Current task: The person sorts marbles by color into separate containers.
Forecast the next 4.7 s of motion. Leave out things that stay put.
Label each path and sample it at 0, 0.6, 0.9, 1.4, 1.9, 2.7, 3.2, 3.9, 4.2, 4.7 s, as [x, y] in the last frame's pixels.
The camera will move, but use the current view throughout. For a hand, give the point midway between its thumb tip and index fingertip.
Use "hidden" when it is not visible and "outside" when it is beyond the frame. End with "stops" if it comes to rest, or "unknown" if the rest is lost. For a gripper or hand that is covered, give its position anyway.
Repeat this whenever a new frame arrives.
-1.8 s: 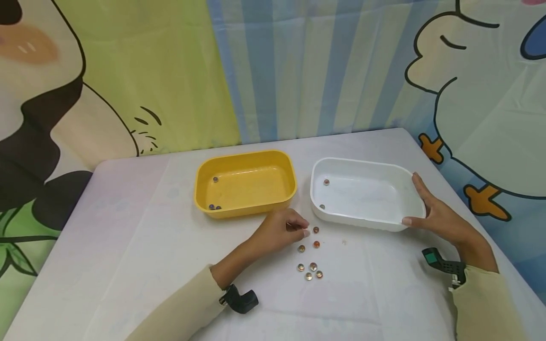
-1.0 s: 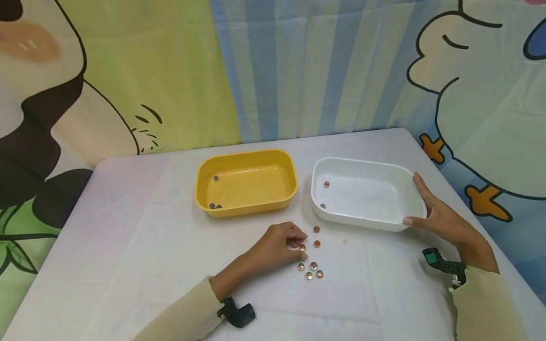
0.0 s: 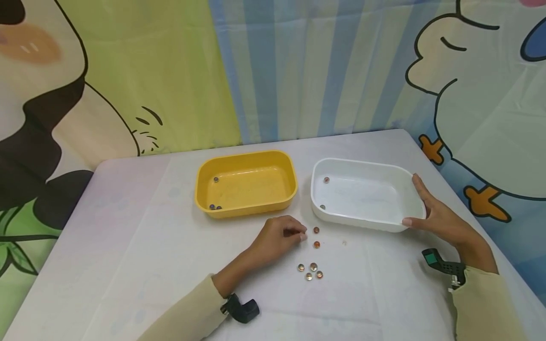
amber glass marble: [305, 233] [317, 213] [321, 201] [324, 193] [324, 181] [325, 173] [388, 212] stops
left hand: [304, 236] [318, 216] [321, 204] [322, 194] [323, 182] [322, 173] [322, 172] [317, 197] [313, 216] [297, 254]

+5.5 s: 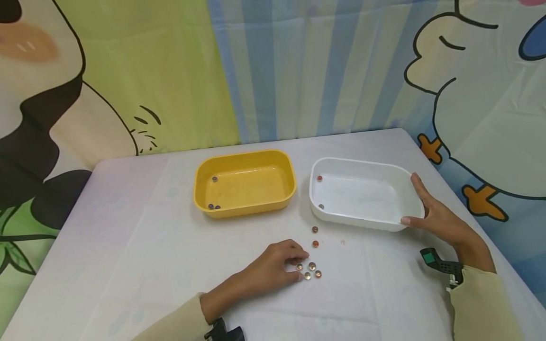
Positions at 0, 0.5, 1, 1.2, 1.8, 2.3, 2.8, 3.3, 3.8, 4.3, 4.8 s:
amber glass marble: [299, 267] [305, 264] [299, 252] [296, 246] [302, 225] [312, 198] [318, 185] [320, 182] [320, 177] [321, 176] [326, 178]
left hand: [304, 268] [304, 268] [298, 256] [296, 250] [301, 227] [313, 200] [318, 187] [318, 180] [319, 176] [319, 175] [320, 171]

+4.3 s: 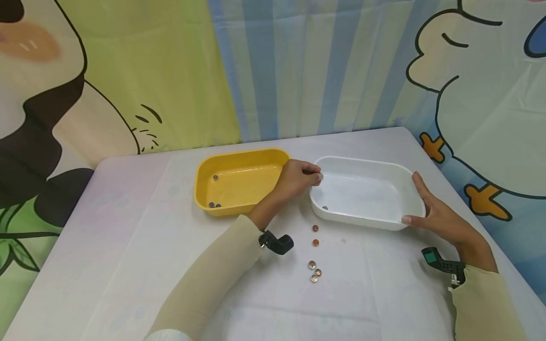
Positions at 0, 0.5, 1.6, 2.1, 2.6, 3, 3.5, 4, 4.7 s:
amber glass marble: [321, 173] [326, 175] [381, 214] stops
amber glass marble: [311, 265] [311, 265] [311, 265] [311, 265] [311, 265] [312, 265] [311, 252] [308, 227] [320, 199]
left hand: [319, 174] [321, 170] [318, 227] [307, 256] [310, 263] [313, 265] [311, 257] [308, 230] [320, 201]

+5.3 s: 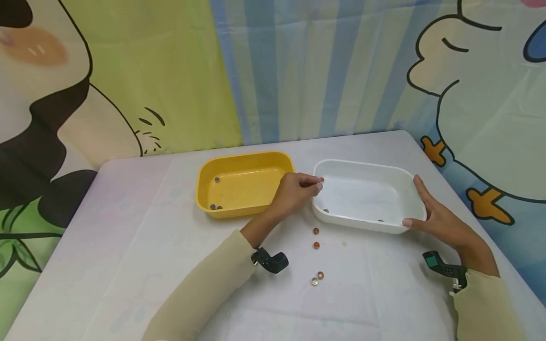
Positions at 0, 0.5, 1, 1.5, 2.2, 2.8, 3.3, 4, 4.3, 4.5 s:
amber glass marble: [322, 183] [319, 172] [370, 202] stops
left hand: [320, 185] [317, 172] [318, 171] [321, 187] [311, 212] [314, 227] stops

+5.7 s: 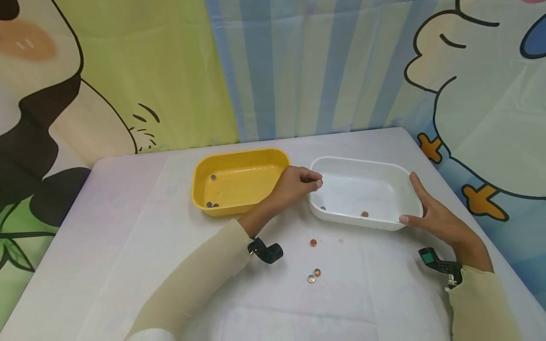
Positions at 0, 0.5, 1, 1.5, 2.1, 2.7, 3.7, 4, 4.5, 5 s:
dark orange glass marble: [320, 181] [319, 172] [317, 204] stops
bright orange glass marble: [313, 242] [313, 242] [313, 242] [313, 242] [313, 242] [313, 243] [316, 238] [316, 234] [316, 215] [318, 200]
left hand: [320, 182] [319, 172] [317, 175] [314, 198] [314, 232] [316, 243] [317, 241] [317, 237] [316, 218] [318, 201]

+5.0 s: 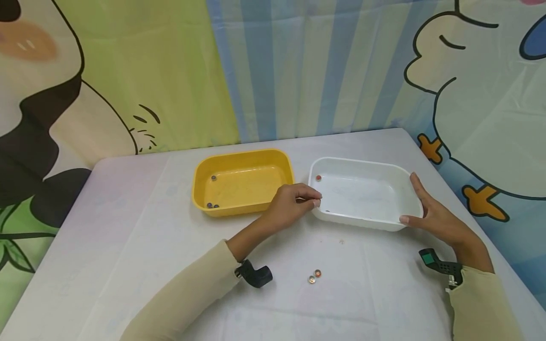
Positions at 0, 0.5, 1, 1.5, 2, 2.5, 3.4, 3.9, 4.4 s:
bright orange glass marble: [319, 200] [320, 185] [324, 174] [333, 184] stops
left hand: [319, 201] [318, 186] [321, 176] [319, 163] [327, 182] [329, 225] [317, 280] [317, 281] [310, 275]

